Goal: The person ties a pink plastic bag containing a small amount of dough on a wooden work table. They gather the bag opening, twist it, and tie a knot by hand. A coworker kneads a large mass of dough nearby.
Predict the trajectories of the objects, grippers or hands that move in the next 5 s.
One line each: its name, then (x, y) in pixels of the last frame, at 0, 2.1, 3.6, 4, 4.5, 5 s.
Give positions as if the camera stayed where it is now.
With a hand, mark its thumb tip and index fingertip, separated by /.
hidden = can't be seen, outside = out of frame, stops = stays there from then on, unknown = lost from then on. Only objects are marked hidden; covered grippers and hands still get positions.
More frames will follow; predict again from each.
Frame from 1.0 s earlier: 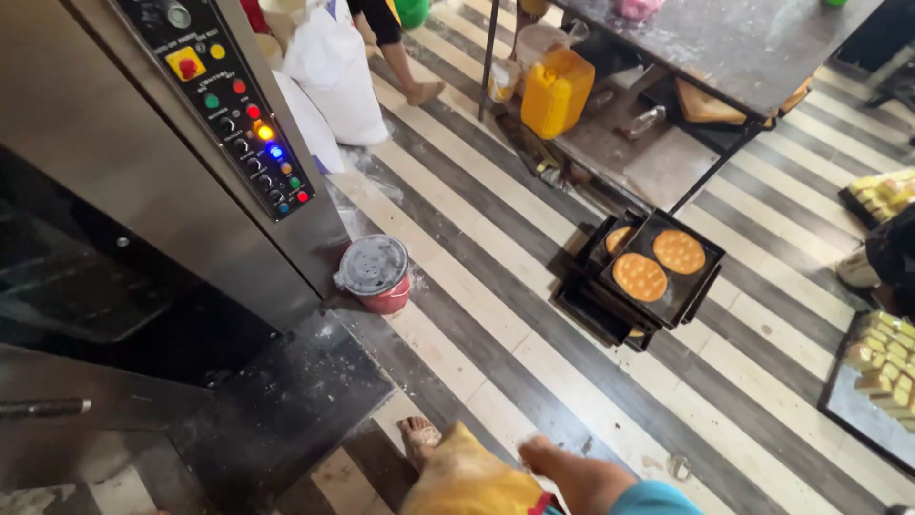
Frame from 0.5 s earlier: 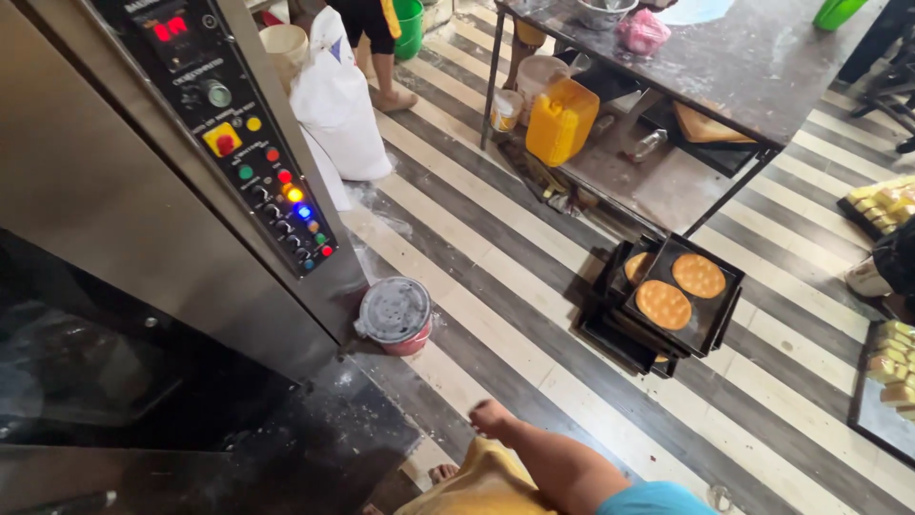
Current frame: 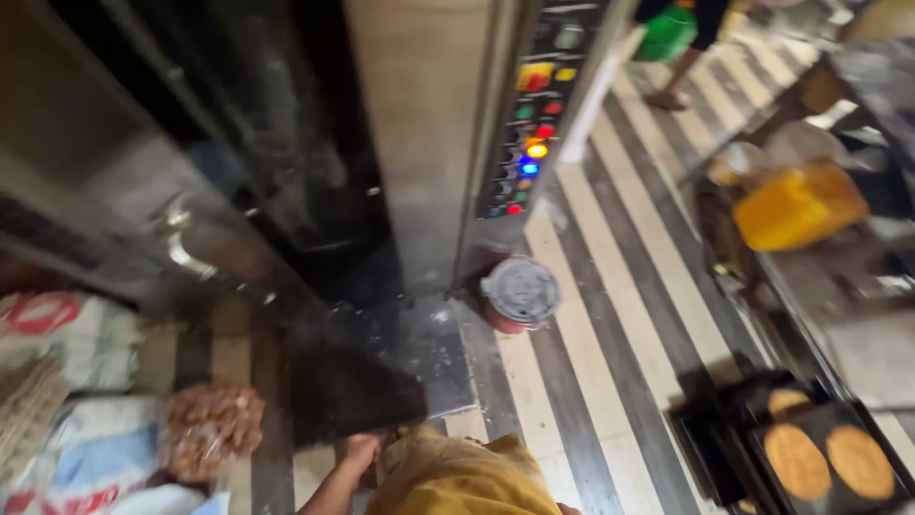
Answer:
pink plastic bag: outside outside (815, 165) (816, 163) (822, 161) (837, 156)
left hand: (382, 434)/(387, 444) (563, 235)/(562, 242) (762, 140)/(760, 144) (802, 157)/(789, 155) (827, 147)/(807, 158) (832, 149)/(827, 157)
right hand: (541, 492)/(545, 490) (623, 370)/(617, 377) (823, 167)/(819, 176) (823, 166)/(826, 175) (830, 170)/(820, 174) (846, 156)/(835, 160)

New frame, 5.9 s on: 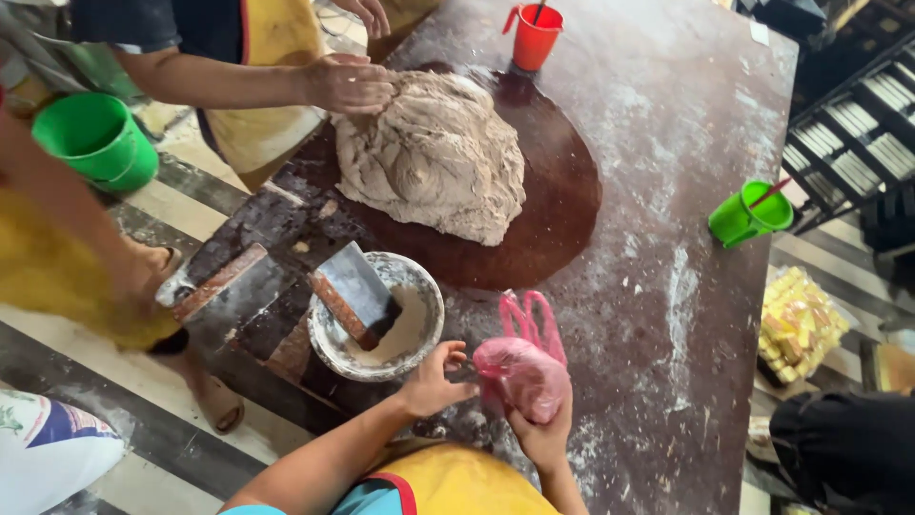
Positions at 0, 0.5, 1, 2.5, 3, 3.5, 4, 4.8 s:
pink plastic bag: (525, 373) (510, 379) (551, 374) (561, 381) (573, 389) (541, 390) (518, 389) (519, 386)
left hand: (475, 392)/(460, 346) (477, 391)/(472, 354) (468, 403)/(465, 367) (513, 405)/(519, 372) (531, 415)/(534, 391) (512, 408)/(514, 391) (508, 396)/(505, 383) (509, 401)/(506, 381)
right hand: (512, 406)/(540, 372) (503, 416)/(521, 379) (555, 389)/(563, 375) (528, 410)/(541, 389) (526, 419)/(533, 392) (510, 412)/(522, 398) (509, 395)/(513, 393) (488, 411)/(504, 388)

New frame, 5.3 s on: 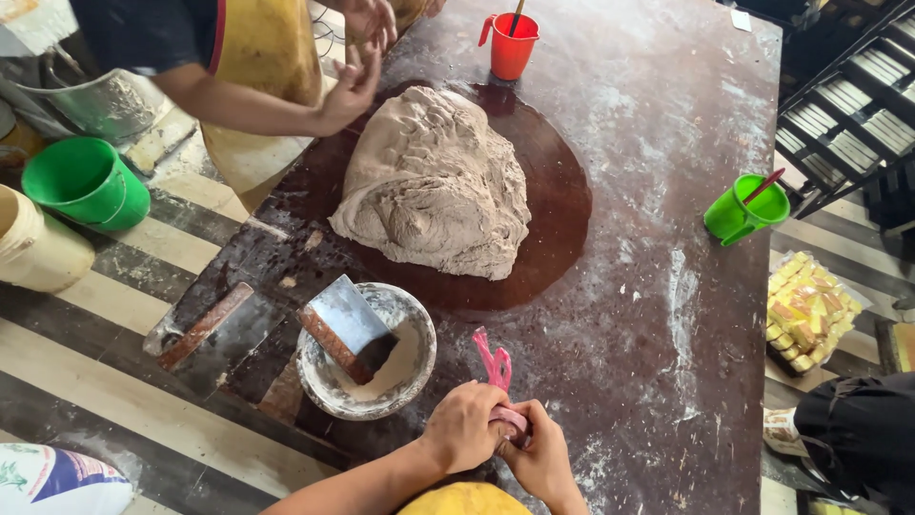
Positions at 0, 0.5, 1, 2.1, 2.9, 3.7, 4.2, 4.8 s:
pink plastic bag: (508, 416) (504, 415) (500, 404) (497, 426) (500, 429) (498, 432) (496, 438) (507, 428)
left hand: (510, 426)/(505, 409) (515, 429)/(503, 411) (484, 423)/(488, 388) (480, 444)/(476, 422) (481, 466)/(485, 413) (480, 454)/(484, 424) (476, 456)/(492, 428) (492, 450)/(491, 409)
right hand: (489, 438)/(508, 414) (497, 430)/(508, 416) (493, 425)/(507, 397) (482, 449)/(489, 398) (487, 452)/(500, 408) (493, 445)/(492, 410) (493, 454)/(481, 413) (503, 457)/(506, 409)

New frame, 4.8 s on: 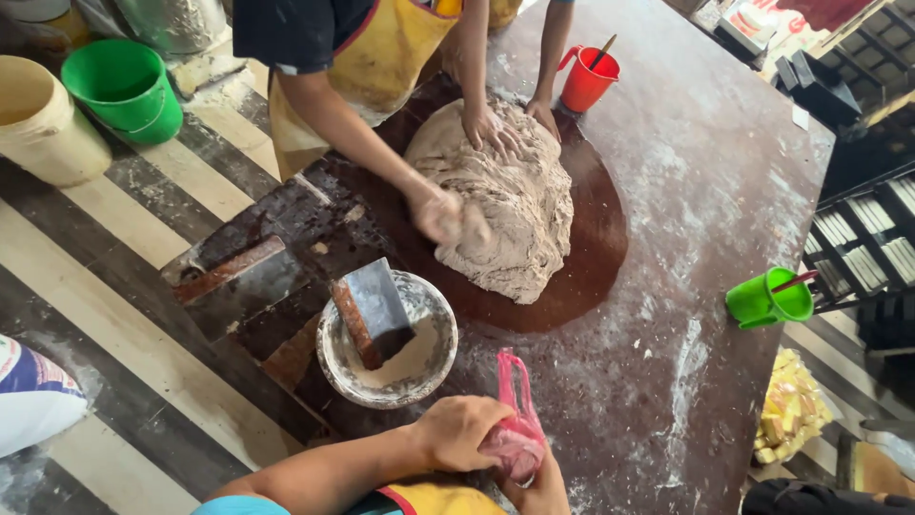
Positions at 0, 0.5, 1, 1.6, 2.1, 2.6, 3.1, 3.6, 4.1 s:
pink plastic bag: (515, 443) (517, 422) (513, 403) (515, 402) (513, 405) (513, 411) (503, 402) (504, 415) (512, 430)
left hand: (500, 461)/(508, 421) (502, 437)/(520, 421) (492, 424)/(512, 407) (493, 426)/(520, 402) (496, 425)/(514, 403) (502, 426)/(509, 416) (498, 426)/(515, 405) (492, 427)/(512, 411) (501, 426)/(515, 419)
right hand: (500, 470)/(513, 424) (513, 447)/(534, 419) (499, 443)/(523, 406) (500, 439)/(523, 408) (497, 440)/(521, 409) (497, 440)/(519, 407) (494, 433)/(516, 405) (495, 436)/(515, 421) (517, 438)/(529, 422)

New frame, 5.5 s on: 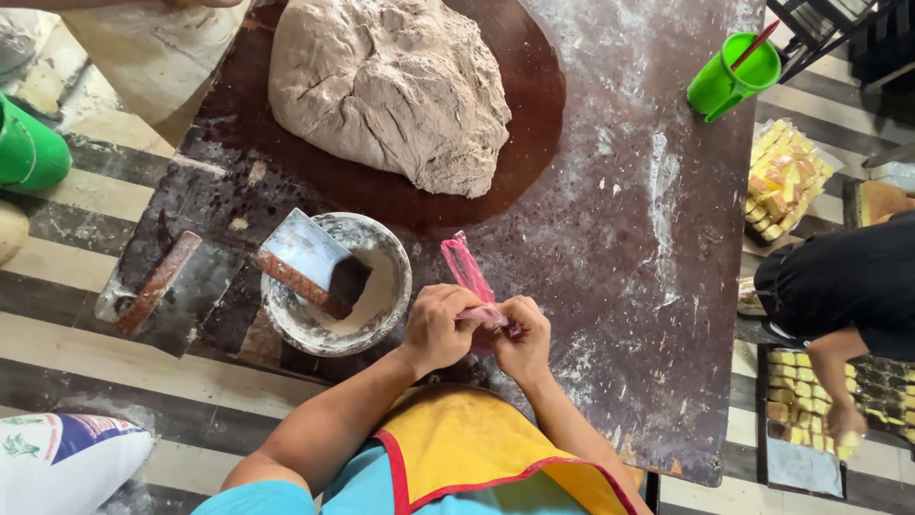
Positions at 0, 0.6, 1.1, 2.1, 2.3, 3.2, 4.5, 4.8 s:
left hand: (483, 317)/(480, 306) (477, 313)/(487, 298) (475, 309)/(488, 305) (475, 315)/(478, 311) (474, 313)/(476, 310) (478, 320)/(479, 316) (473, 328)/(469, 325) (473, 313)/(470, 310)
right hand: (492, 321)/(494, 314) (500, 321)/(497, 305) (506, 321)/(500, 302) (499, 318)/(494, 312) (502, 319)/(496, 310) (493, 323)/(494, 319) (476, 337)/(490, 333) (485, 321)/(487, 311)

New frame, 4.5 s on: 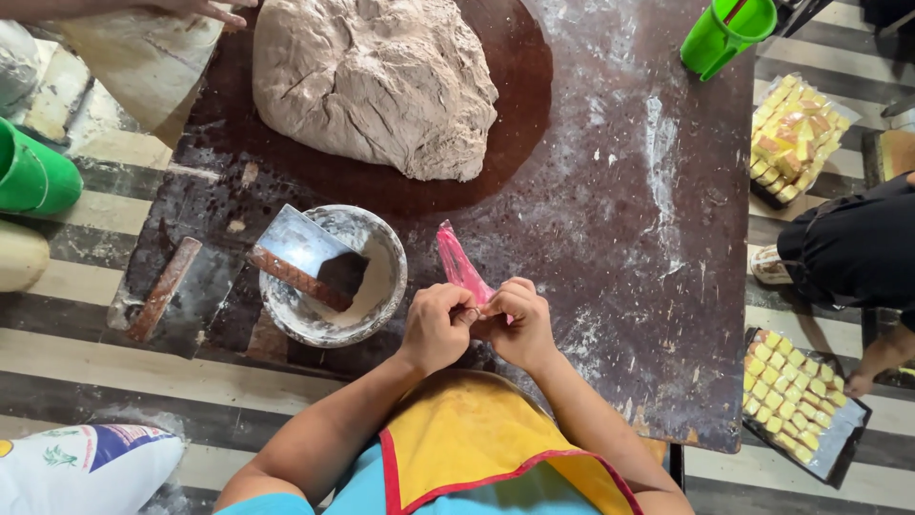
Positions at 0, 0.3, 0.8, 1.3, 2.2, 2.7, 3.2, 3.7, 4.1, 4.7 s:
left hand: (474, 312)/(469, 310) (472, 297)/(469, 294) (474, 304)/(471, 288) (478, 316)/(471, 288) (484, 328)/(470, 255) (478, 303)/(457, 270) (471, 311)/(456, 271) (471, 296)/(471, 278) (466, 300)/(469, 291) (456, 301)/(461, 302)
right hand: (477, 321)/(491, 316) (485, 304)/(486, 294) (490, 309)/(480, 299) (499, 312)/(503, 295) (474, 352)/(481, 266) (456, 340)/(467, 269) (461, 340)/(457, 286) (487, 294)/(482, 280) (484, 302)/(481, 289) (488, 308)/(475, 297)

